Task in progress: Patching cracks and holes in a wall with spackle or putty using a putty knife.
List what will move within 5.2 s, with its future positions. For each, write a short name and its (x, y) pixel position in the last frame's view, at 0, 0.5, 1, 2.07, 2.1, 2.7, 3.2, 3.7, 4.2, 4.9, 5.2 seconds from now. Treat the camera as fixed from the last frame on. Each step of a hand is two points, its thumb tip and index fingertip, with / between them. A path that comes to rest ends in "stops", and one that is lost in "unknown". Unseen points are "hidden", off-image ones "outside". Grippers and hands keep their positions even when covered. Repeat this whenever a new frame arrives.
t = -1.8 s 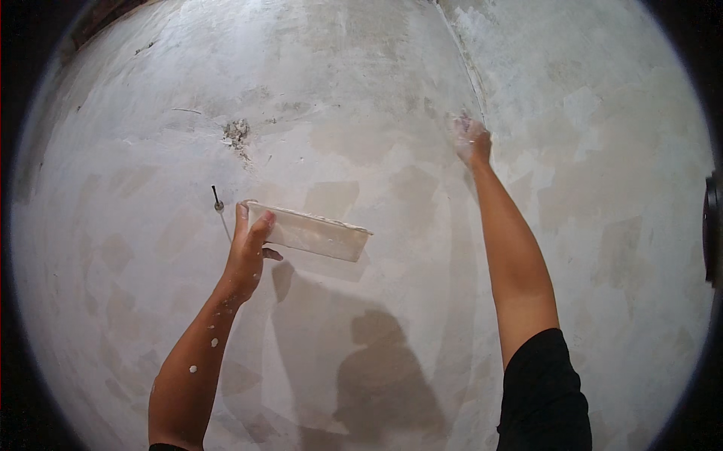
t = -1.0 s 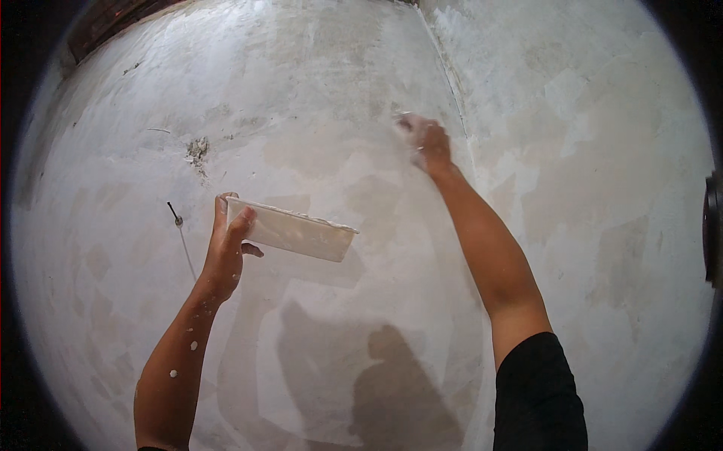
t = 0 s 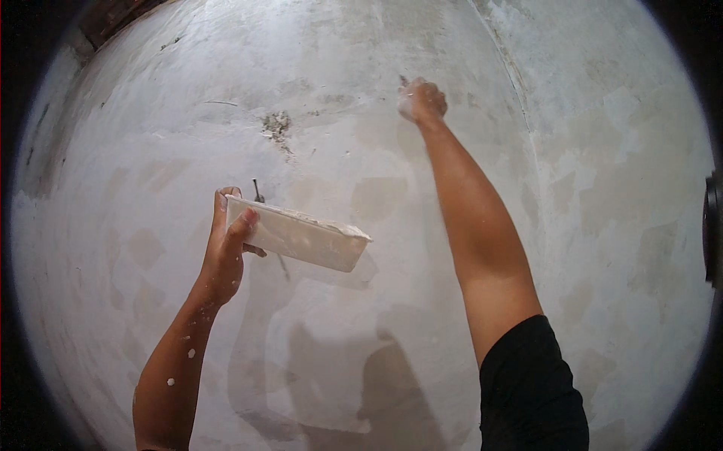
plastic tub of putty: (299, 237) (288, 273) (301, 419) (307, 417) (306, 418) (306, 402) (310, 419) (318, 403) (317, 396) (319, 418) (315, 415)
wide putty knife: (407, 90) (322, 160) (397, 390) outside outside (406, 439) (400, 396) (378, 396) (358, 394) (316, 393) (314, 410)
left hand: (249, 208)/(246, 197) (246, 261)/(242, 238) (243, 397)/(269, 384) (264, 374)/(296, 382) (263, 375)/(298, 384) (257, 361)/(288, 369) (250, 376)/(290, 380) (265, 361)/(303, 364) (276, 355)/(315, 360) (279, 377)/(322, 381) (272, 375)/(316, 379)
right hand: (401, 87)/(416, 90) (327, 162)/(333, 148) (422, 383)/(412, 380) outside outside (423, 442)/(416, 446) (424, 394)/(413, 400) (393, 403)/(394, 404) (363, 402)/(379, 397) (320, 411)/(323, 395) (333, 432)/(326, 412)

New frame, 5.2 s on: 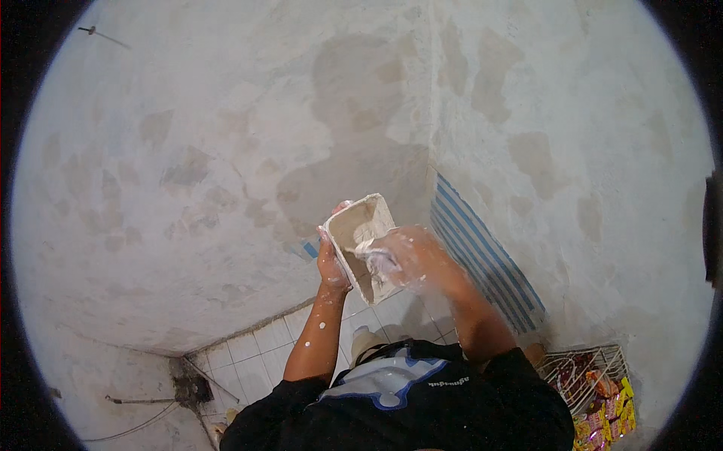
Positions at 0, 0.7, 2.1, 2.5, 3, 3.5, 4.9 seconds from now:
plastic tub of putty: (359, 244) (361, 243) (381, 244) (384, 248) (372, 238) (383, 234) (327, 171)
wide putty knife: (364, 250) (360, 253) (369, 265) (384, 283) (433, 210) (447, 172) outside
left hand: (316, 227)/(346, 207) (315, 226)/(345, 206) (334, 216)/(369, 200) (337, 210)/(374, 196) (315, 216)/(349, 196) (355, 239)/(333, 201) (326, 185)/(272, 156)
right hand: (383, 265)/(372, 248) (383, 269)/(368, 254) (384, 283)/(382, 274) (401, 286)/(396, 277) (456, 207)/(453, 195) (465, 185)/(459, 170) outside

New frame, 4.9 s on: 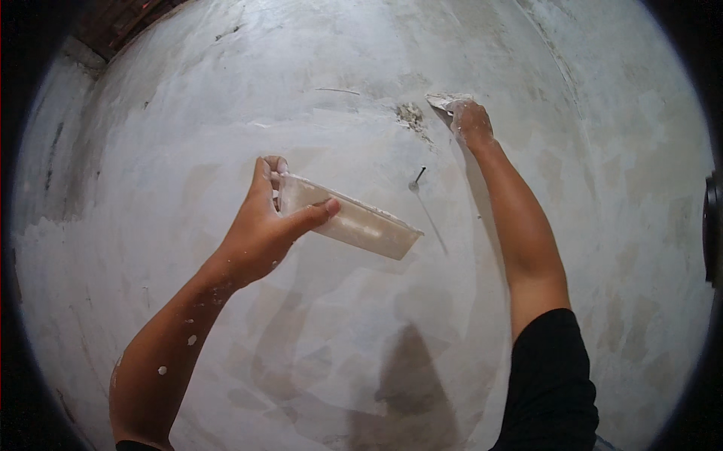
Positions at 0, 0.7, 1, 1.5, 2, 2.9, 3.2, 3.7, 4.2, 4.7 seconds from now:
plastic tub of putty: (350, 218) (371, 210) (366, 205) (365, 205) (368, 203) (359, 212) (360, 215) stops
wide putty knife: (447, 104) (461, 89) (465, 119) (435, 95) (457, 108) (436, 128) (406, 106) (416, 122) (397, 109) (424, 103)
left hand: (334, 202)/(291, 166) (357, 192)/(322, 170) (345, 190)/(312, 173) (345, 188)/(311, 170) (345, 188)/(306, 169) (336, 197)/(301, 176) (341, 199)/(299, 181) (336, 204)/(300, 183) (336, 201)/(302, 187) (345, 205)/(305, 189)
right hand: (458, 115)/(453, 111) (472, 93)/(458, 85) (479, 125)/(471, 121) (450, 98)/(436, 92) (470, 119)/(453, 114) (444, 118)/(441, 114) (421, 116)/(415, 114) (423, 131)/(426, 131) (409, 113)/(404, 113) (438, 108)/(430, 108)

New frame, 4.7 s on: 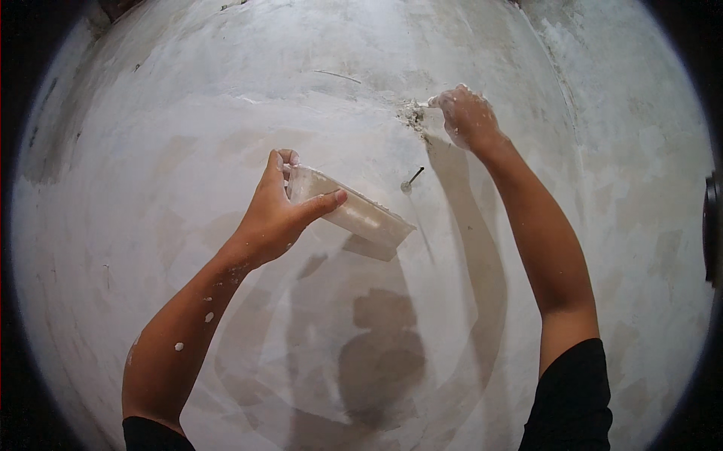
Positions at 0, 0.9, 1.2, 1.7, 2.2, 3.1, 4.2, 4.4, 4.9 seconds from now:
plastic tub of putty: (351, 210) (348, 216) (346, 221) (364, 221) (356, 212) (324, 212) (256, 224) (265, 217) (331, 201)
wide putty knife: (435, 103) (427, 135) (444, 157) (456, 102) (464, 128) (426, 116) (418, 95) (361, 139) (414, 114)
left hand: (342, 194)/(298, 166) (340, 204)/(285, 154) (338, 208)/(286, 163) (360, 210)/(308, 170) (348, 198)/(298, 163) (304, 202)/(267, 167) (234, 230)/(204, 185) (238, 222)/(201, 181) (310, 202)/(255, 152)
right hand: (448, 111)/(439, 109) (445, 146)/(433, 136) (461, 167)/(451, 161) (467, 111)/(465, 97) (475, 140)/(468, 134) (433, 124)/(431, 119) (417, 103)/(421, 95) (390, 150)/(383, 145) (416, 129)/(418, 125)

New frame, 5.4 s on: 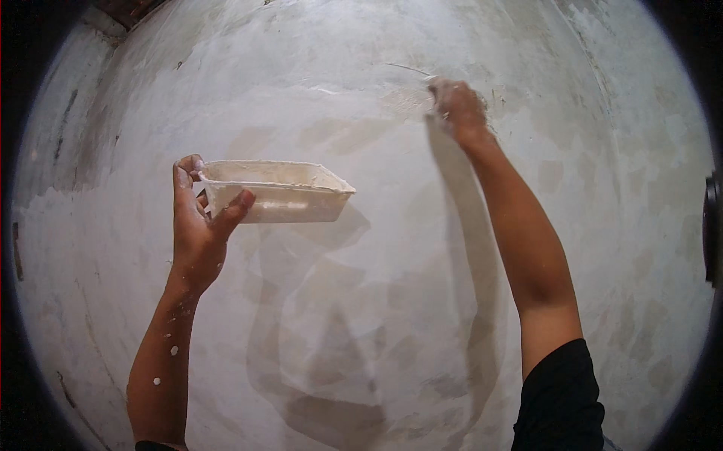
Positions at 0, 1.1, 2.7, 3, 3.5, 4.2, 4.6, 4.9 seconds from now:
plastic tub of putty: (276, 192) (281, 184) (266, 380) (268, 405) (267, 402) (281, 364) (278, 356) (288, 354)
wide putty knife: (436, 90) (403, 109) (356, 338) (297, 408) (301, 386) (387, 167) (360, 221) (403, 165)
left hand: (248, 191)/(206, 162) (263, 190)/(222, 157) (212, 372)/(230, 354) (233, 394)/(244, 372) (227, 387)/(250, 374) (233, 351)/(221, 314) (235, 346)/(218, 313) (250, 347)/(228, 310)
right hand: (433, 95)/(434, 89) (402, 115)/(401, 113) (373, 328)/(367, 325) (310, 398)/(311, 403) (316, 375)/(308, 373) (389, 181)/(387, 169) (384, 230)/(381, 227) (417, 174)/(415, 170)

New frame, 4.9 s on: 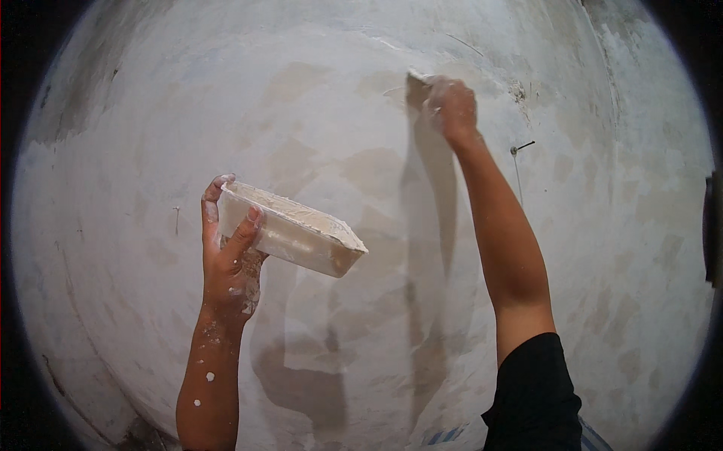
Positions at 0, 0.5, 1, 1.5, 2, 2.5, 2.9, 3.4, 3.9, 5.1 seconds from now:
plastic tub of putty: (294, 229) (294, 222) (282, 220) (288, 221) (302, 211) (294, 214) (280, 212) (304, 208) (294, 204) (306, 211)
wide putty knife: (424, 81) (427, 85) (396, 123) (377, 137) (465, 119) (502, 109) (395, 165) (494, 95) (355, 73) (486, 87)
left hand: (256, 208)/(232, 179) (255, 200)/(231, 175) (244, 199)/(217, 175) (258, 207)/(227, 181) (265, 196)/(227, 163) (258, 194)/(223, 167) (241, 197)/(216, 177) (269, 192)/(228, 160) (271, 197)/(222, 163) (276, 199)/(233, 167)
right hand: (436, 91)/(434, 88) (432, 99)/(429, 96) (419, 138)/(417, 134) (402, 154)/(394, 149) (479, 140)/(472, 130) (505, 124)/(505, 110) (413, 183)/(405, 175) (498, 104)/(496, 98) (362, 81)/(360, 86) (488, 89)/(488, 90)

